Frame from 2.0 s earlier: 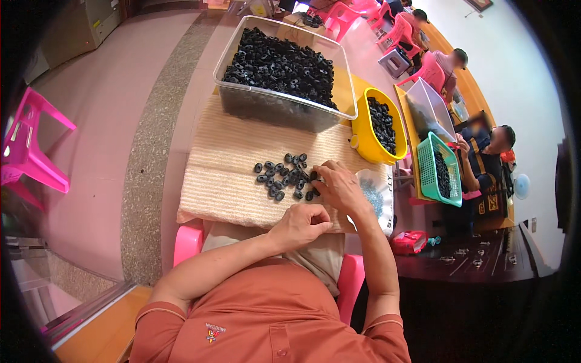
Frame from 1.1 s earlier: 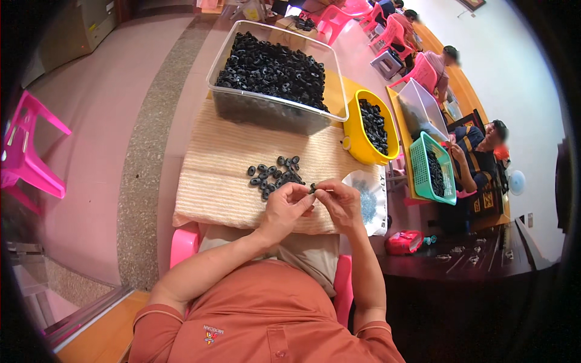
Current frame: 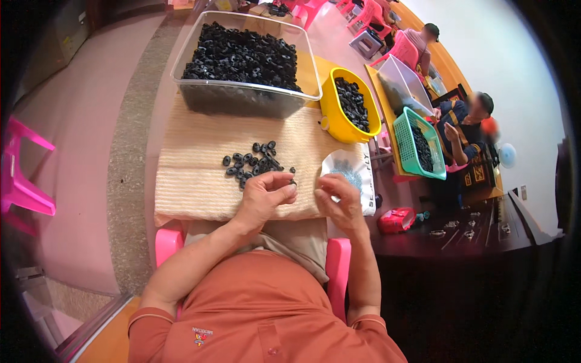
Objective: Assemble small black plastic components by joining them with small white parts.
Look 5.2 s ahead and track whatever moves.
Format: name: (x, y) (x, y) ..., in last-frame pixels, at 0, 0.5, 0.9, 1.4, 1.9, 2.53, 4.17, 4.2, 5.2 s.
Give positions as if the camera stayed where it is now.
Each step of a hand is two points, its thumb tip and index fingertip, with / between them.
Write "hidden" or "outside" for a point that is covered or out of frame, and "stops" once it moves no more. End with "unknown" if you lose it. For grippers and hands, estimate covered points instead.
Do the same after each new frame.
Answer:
small black plastic part: (293, 183) (297, 190) (298, 193) (298, 192) (298, 192) (299, 194) (301, 197) (302, 196) (299, 192)
left hand: (292, 187)/(293, 177) (297, 195)/(298, 187) stops
right hand: (318, 193)/(318, 180) (344, 197)/(346, 190) (343, 196)/(344, 193) (344, 197)/(342, 192) (345, 195)/(342, 191) (345, 188)/(347, 184) (292, 160)/(293, 154) stops

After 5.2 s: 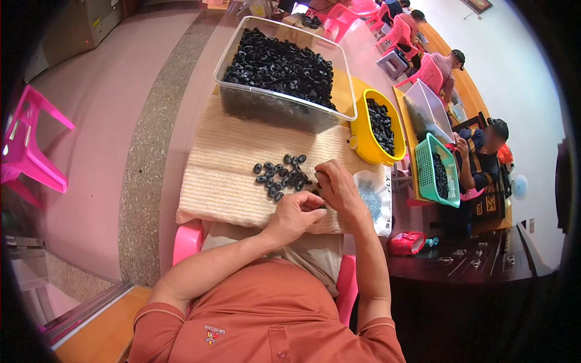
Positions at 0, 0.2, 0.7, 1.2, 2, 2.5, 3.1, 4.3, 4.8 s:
small black plastic part: (322, 207) (322, 206) (323, 206) (323, 205) (324, 210) (324, 211) (323, 214) (328, 220) (325, 212)
small black plastic insert: hidden hidden (328, 187) (328, 203) (328, 210) (327, 211) (325, 214) (329, 220) (327, 212)
left hand: (324, 211)/(322, 203) (323, 211)/(321, 203) (323, 210)/(322, 203) (322, 209)/(322, 202) (322, 214)/(322, 208) (322, 216)/(323, 211) (322, 219)/(322, 216) (324, 223)/(327, 215) (322, 217)/(325, 208)
right hand: (319, 175)/(319, 169) (324, 177)/(323, 172) (329, 189)/(328, 184) (328, 207)/(327, 201) (329, 213)/(327, 209) (328, 214)/(327, 211) (330, 212)/(324, 213) (334, 218)/(329, 209) (333, 211)/(329, 204)

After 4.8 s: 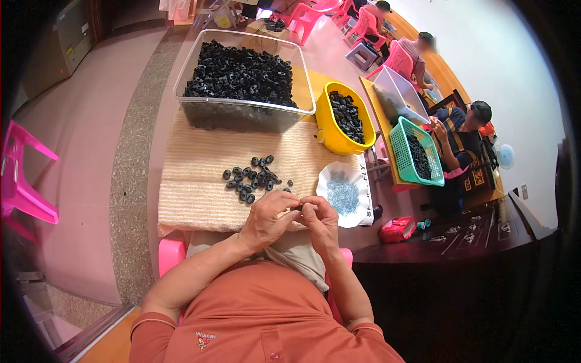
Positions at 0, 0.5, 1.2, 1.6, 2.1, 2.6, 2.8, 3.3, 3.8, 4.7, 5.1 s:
small black plastic part: (298, 208) (334, 180) (380, 126) hidden hidden hidden hidden hidden hidden hidden hidden
small black plastic insert: (300, 208) (334, 180) (380, 126) hidden hidden hidden hidden hidden hidden hidden hidden
small black plastic part: hidden hidden hidden hidden hidden hidden hidden hidden (275, 177) (297, 197) (296, 201)
left hand: (296, 213)/(297, 204) (294, 209)/(294, 203) (291, 206)/(292, 201) (295, 211)/(296, 207) (299, 223)/(298, 217) (300, 222)/(297, 217) (299, 223)/(297, 218) (298, 221)/(298, 217) (298, 219)/(298, 214) (293, 201)/(294, 194) (294, 206)/(295, 201)
right hand: (305, 206)/(301, 200) (336, 181)/(332, 173) (375, 128)/(381, 120) (337, 142)/(339, 134) (284, 188)/(286, 175) (287, 184)/(287, 180) (286, 183)/(285, 177) (279, 182)/(277, 172) (280, 183)/(277, 173) (301, 200)/(299, 194) (301, 203)/(300, 201)

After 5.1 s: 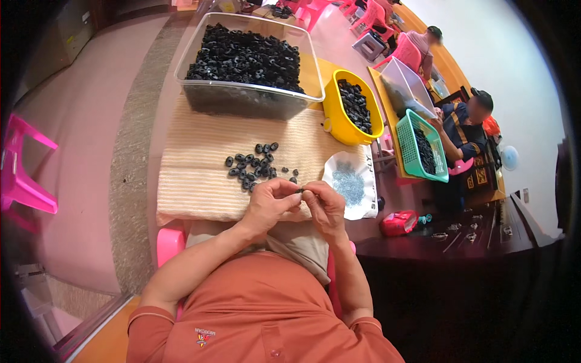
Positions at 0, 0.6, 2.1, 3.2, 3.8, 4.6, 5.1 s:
small black plastic part: (300, 191) (301, 197) (301, 200) (303, 203) (309, 207) (308, 209) (304, 204)
left hand: (299, 196)/(299, 190) (300, 201)/(301, 194) (301, 205)/(302, 199) (303, 207)/(304, 200) (308, 213)/(310, 206) (307, 213)/(307, 208) (304, 207)/(306, 199)
right hand: (305, 193)/(304, 191) (342, 202)/(346, 190) (348, 191)/(349, 185) (347, 193)/(347, 190) (317, 207)/(316, 205) (310, 213)/(309, 209) (313, 187)/(313, 177)

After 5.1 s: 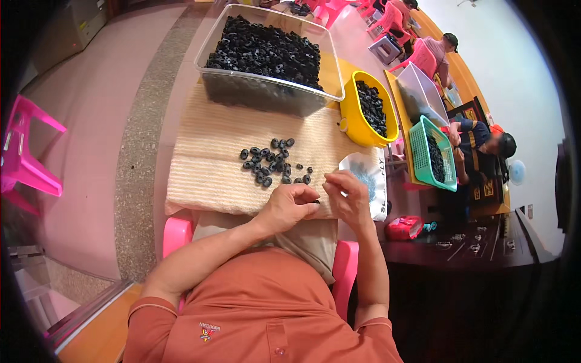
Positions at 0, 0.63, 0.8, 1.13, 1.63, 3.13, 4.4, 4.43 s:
small black plastic insert: (300, 166) (300, 166) (299, 166) (313, 161) (324, 178) (318, 198) (315, 207) (315, 207)
right hand: (326, 185)/(327, 175) (303, 169)/(304, 164) (302, 169)/(305, 165) (314, 166)/(314, 159) (323, 182)/(324, 173) (317, 202)/(317, 196) (315, 206)/(312, 209) (315, 206)/(312, 209)

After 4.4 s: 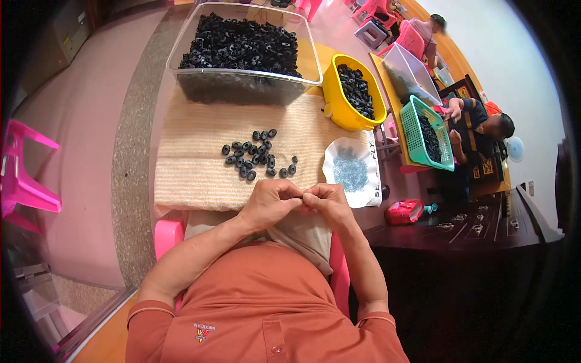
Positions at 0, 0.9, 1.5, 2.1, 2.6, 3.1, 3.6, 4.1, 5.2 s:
small black plastic part: (300, 197) (300, 189) (303, 189) (373, 116) hidden hidden hidden hidden hidden
small black plastic insert: (302, 197) (301, 189) (304, 189) (373, 116) hidden hidden hidden hidden hidden
small black plastic part: hidden hidden hidden hidden hidden hidden hidden (273, 157) (296, 170)
left hand: (301, 200)/(301, 197) (300, 193)/(298, 183) (302, 194)/(301, 187) (295, 181)/(295, 180) (299, 187)/(299, 187) (310, 209)/(307, 205) (308, 207)/(306, 204) (308, 207)/(307, 205) (294, 176)/(294, 171)
right hand: (304, 196)/(301, 199) (299, 200)/(305, 184) (299, 200)/(306, 183) (364, 122)/(375, 109) (318, 143)/(318, 135) (303, 161)/(302, 154) (300, 162)/(298, 158) (275, 162)/(277, 155) (299, 170)/(297, 166)

